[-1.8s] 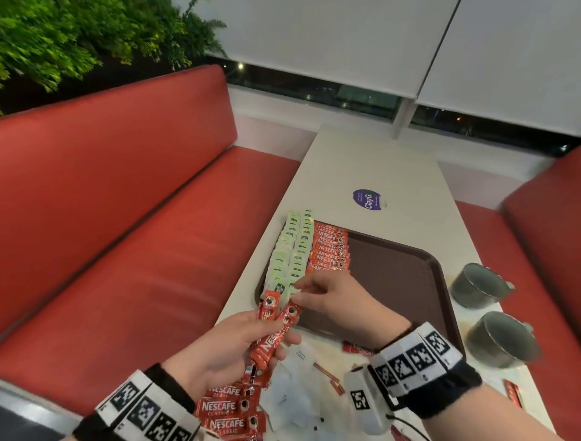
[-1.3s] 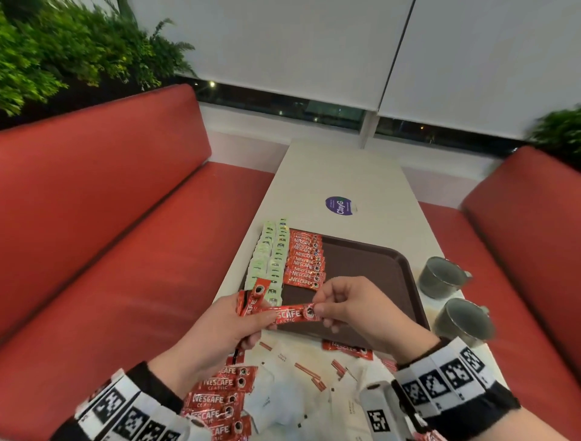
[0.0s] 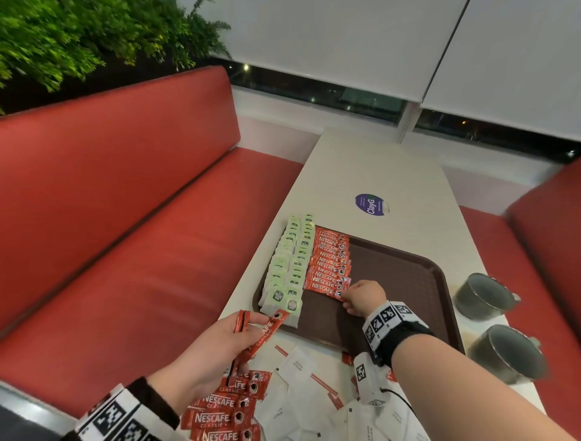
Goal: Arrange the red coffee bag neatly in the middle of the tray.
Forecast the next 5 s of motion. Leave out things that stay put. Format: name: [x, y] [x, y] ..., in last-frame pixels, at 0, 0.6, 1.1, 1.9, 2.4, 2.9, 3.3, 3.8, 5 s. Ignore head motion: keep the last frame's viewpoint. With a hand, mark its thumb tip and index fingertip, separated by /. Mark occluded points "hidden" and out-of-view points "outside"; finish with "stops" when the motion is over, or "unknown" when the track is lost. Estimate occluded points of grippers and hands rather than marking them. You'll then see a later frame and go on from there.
red Nescafe coffee sachet: [265, 334] [296, 334] [325, 302] [323, 290] stops
red Nescafe coffee sachet: [240, 331] [267, 326] [250, 330] [234, 333] [266, 333] [320, 330] [321, 327] [323, 303] [324, 305]
left hand: [262, 329]/[272, 324] [289, 332]/[298, 329] [276, 326]/[280, 326] [248, 338]/[259, 331] [277, 354]/[289, 352] [299, 345]/[305, 331] [292, 330]/[299, 326] [280, 319]/[286, 311] [257, 334]/[260, 329]
right hand: [343, 293]/[346, 292] [317, 325]/[316, 321] [347, 308]/[347, 309] [344, 293]/[343, 289] [280, 322]/[281, 305] [341, 322]/[344, 317] [353, 327]/[354, 330] [351, 309]/[350, 313] [354, 286]/[359, 289]

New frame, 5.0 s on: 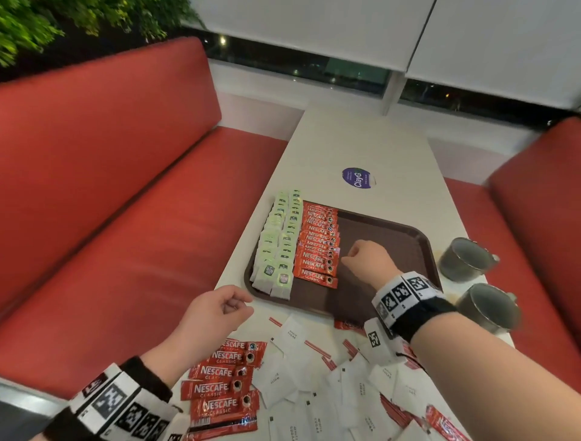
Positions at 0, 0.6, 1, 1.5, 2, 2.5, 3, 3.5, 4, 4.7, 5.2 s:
red Nescafe coffee sachet: [350, 326] [350, 326] [360, 339] [355, 349] [370, 343] [388, 337] [405, 350] [417, 351] [411, 355] stops
red Nescafe coffee sachet: hidden [445, 352] [445, 352] [435, 350] [421, 346] [410, 346] [416, 346] [417, 350] [405, 346] [407, 348] [405, 352]
left hand: [250, 306]/[253, 302] [338, 334]/[342, 327] [344, 339]/[347, 339] [339, 338]/[345, 345] [349, 340]/[355, 343] [378, 340]/[393, 336] [395, 352]/[406, 348] [405, 345]/[409, 334] [397, 349]/[397, 345] [387, 347]/[384, 347] [400, 350]/[401, 345]
right hand: [344, 257]/[349, 259] [377, 343]/[378, 340] [374, 348]/[369, 339] [448, 350]/[458, 359] [443, 349]/[445, 341] [445, 355]/[448, 351] [445, 356]/[439, 346] [445, 354]/[425, 348] [431, 358]/[424, 357] [434, 353]/[432, 355] [429, 353]/[429, 356]

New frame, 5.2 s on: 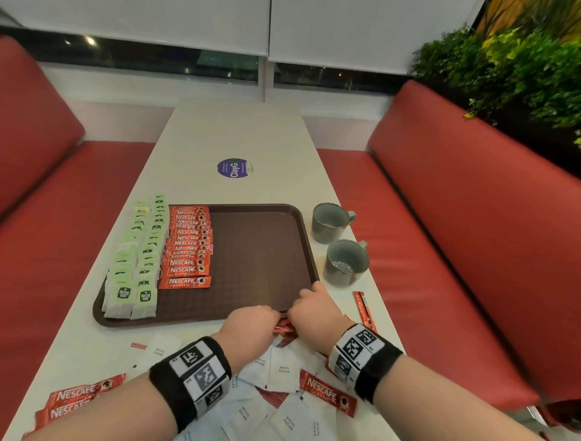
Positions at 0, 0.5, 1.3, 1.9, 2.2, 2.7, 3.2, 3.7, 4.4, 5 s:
red Nescafe coffee sachet: [283, 329] [289, 327] [223, 303] [147, 316] [136, 328] [227, 332] [275, 318] [232, 323] [206, 332] [103, 326]
red Nescafe coffee sachet: [284, 325] [291, 324] [231, 309] [160, 318] [151, 330] [234, 329] [283, 316] [237, 329] [219, 322] [124, 320]
red Nescafe coffee sachet: [364, 312] [359, 309] [354, 309] [107, 377] [106, 383] [262, 376] [344, 367] [297, 372] [224, 379] [24, 336]
red Nescafe coffee sachet: hidden [352, 382] [352, 382] [352, 382] [349, 378] [350, 369] [285, 349] [245, 338] [224, 331] [125, 328]
red Nescafe coffee sachet: hidden [342, 355] [342, 355] [342, 355] [342, 355] [342, 355] [339, 356] [337, 357] [265, 348] [190, 300]
left hand: [273, 325]/[278, 320] [272, 324]/[275, 317] [243, 309]/[241, 317] [184, 314]/[183, 333] [174, 321]/[166, 338] [259, 332]/[250, 340] [311, 340]/[315, 347] [270, 323]/[262, 328] [249, 336]/[240, 348] [146, 321]/[143, 330]
right hand: [296, 319]/[299, 321] [366, 307]/[365, 316] [369, 313]/[368, 314] [204, 373]/[210, 342] [350, 383]/[354, 364] [364, 384]/[363, 380] [296, 365]/[299, 367] [353, 348]/[344, 350] [269, 352]/[279, 356] [213, 303]/[212, 306]

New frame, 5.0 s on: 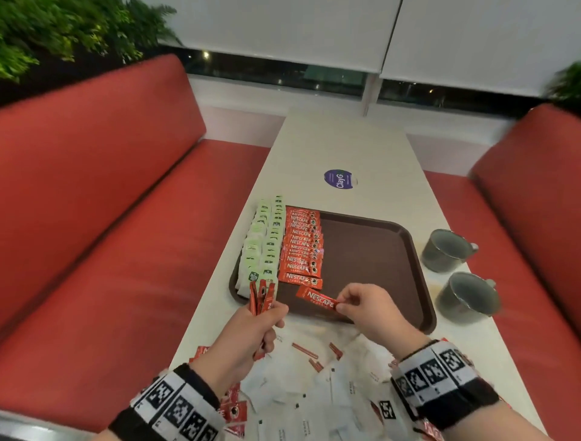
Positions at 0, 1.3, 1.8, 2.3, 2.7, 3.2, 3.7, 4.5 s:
red Nescafe coffee sachet: [253, 302] [213, 292] [220, 277] [233, 274] [218, 281] [200, 289] [214, 288] [227, 279]
red Nescafe coffee sachet: [261, 301] [222, 292] [233, 282] [243, 278] [227, 283] [211, 289] [225, 290] [240, 282]
red Nescafe coffee sachet: [269, 300] hidden [242, 289] [256, 289] [236, 292] [220, 300] [235, 300] [251, 278]
red Nescafe coffee sachet: [265, 308] [228, 300] [252, 286] [266, 281] [302, 260] [295, 277] [294, 276] hidden
red Nescafe coffee sachet: [319, 298] [296, 275] [294, 273] [292, 271] [291, 269] [291, 269] [291, 269] hidden
left hand: [286, 307]/[282, 315] [245, 302]/[247, 297] [254, 282]/[264, 279] [270, 279]/[278, 276] [246, 277]/[254, 283] [232, 287]/[238, 294] [241, 294]/[250, 295] [256, 277]/[268, 272]
right hand: [337, 306]/[337, 309] [308, 269]/[308, 265] [267, 285]/[272, 287] [280, 294]/[280, 290] [314, 268]/[317, 271] [309, 279]/[309, 281] [309, 271]/[308, 274] [254, 290]/[266, 295]

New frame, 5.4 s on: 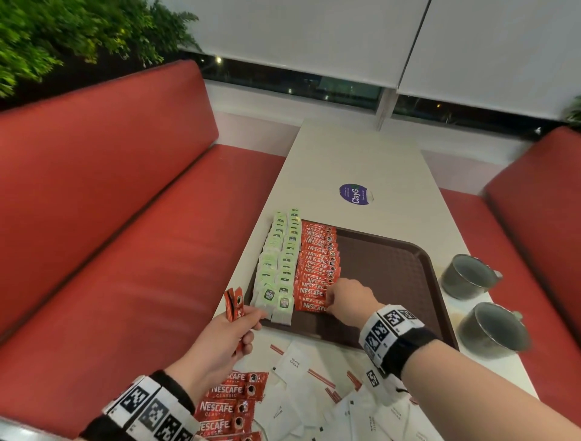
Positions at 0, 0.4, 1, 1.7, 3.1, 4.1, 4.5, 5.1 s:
red Nescafe coffee sachet: [230, 307] [225, 307] [237, 303] [253, 306] [265, 320] [303, 332] [310, 340] [314, 308]
red Nescafe coffee sachet: [239, 308] [234, 308] [250, 316] [290, 314] [313, 303] stops
left hand: [260, 313]/[264, 315] [257, 313]/[257, 313] [262, 307]/[276, 305] [283, 322]/[284, 318] [278, 319]/[287, 327] [298, 329]/[302, 331] [310, 339]/[314, 339] [259, 334]/[263, 329]
right hand: [328, 303]/[327, 303] [324, 296]/[327, 296] [321, 290]/[324, 291] [294, 311]/[303, 301] [325, 297]/[326, 301] [324, 330]/[327, 331] [331, 341]/[330, 345] [330, 308]/[331, 311]

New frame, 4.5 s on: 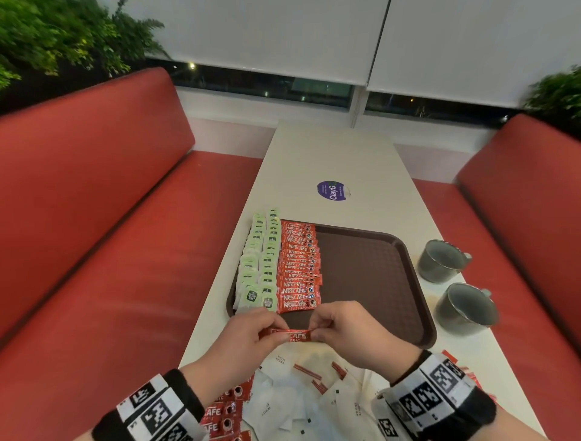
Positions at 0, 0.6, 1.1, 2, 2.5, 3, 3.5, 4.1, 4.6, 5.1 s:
red Nescafe coffee sachet: [292, 336] [297, 305] [296, 302] [297, 306] [297, 306] [297, 306] [297, 306] [297, 306] hidden hidden
red Nescafe coffee sachet: [447, 365] [447, 365] [447, 365] [447, 365] [452, 367] [429, 327] [434, 364] [359, 329] [332, 350] [327, 335]
red Nescafe coffee sachet: hidden hidden hidden [486, 405] [493, 408] [525, 386] [456, 363] [371, 343] [356, 325] [351, 340]
red Nescafe coffee sachet: hidden hidden hidden [504, 411] [502, 406] [516, 383] [450, 367] [391, 337] [365, 295] [366, 337]
left hand: [290, 334]/[293, 334] [241, 334]/[245, 329] [244, 338]/[248, 333] [411, 380]/[417, 382] [441, 365]/[444, 349] [430, 334]/[438, 331] [471, 360]/[458, 349] [374, 320]/[382, 320] [347, 329]/[358, 322] [346, 329]/[345, 343]
right hand: [312, 334]/[310, 338] [312, 303]/[313, 305] [312, 297]/[313, 299] [498, 409]/[501, 400] [512, 418]/[511, 414] [527, 394]/[541, 411] [458, 371]/[465, 386] [390, 348]/[393, 354] [376, 322]/[382, 316] [374, 329]/[375, 332]

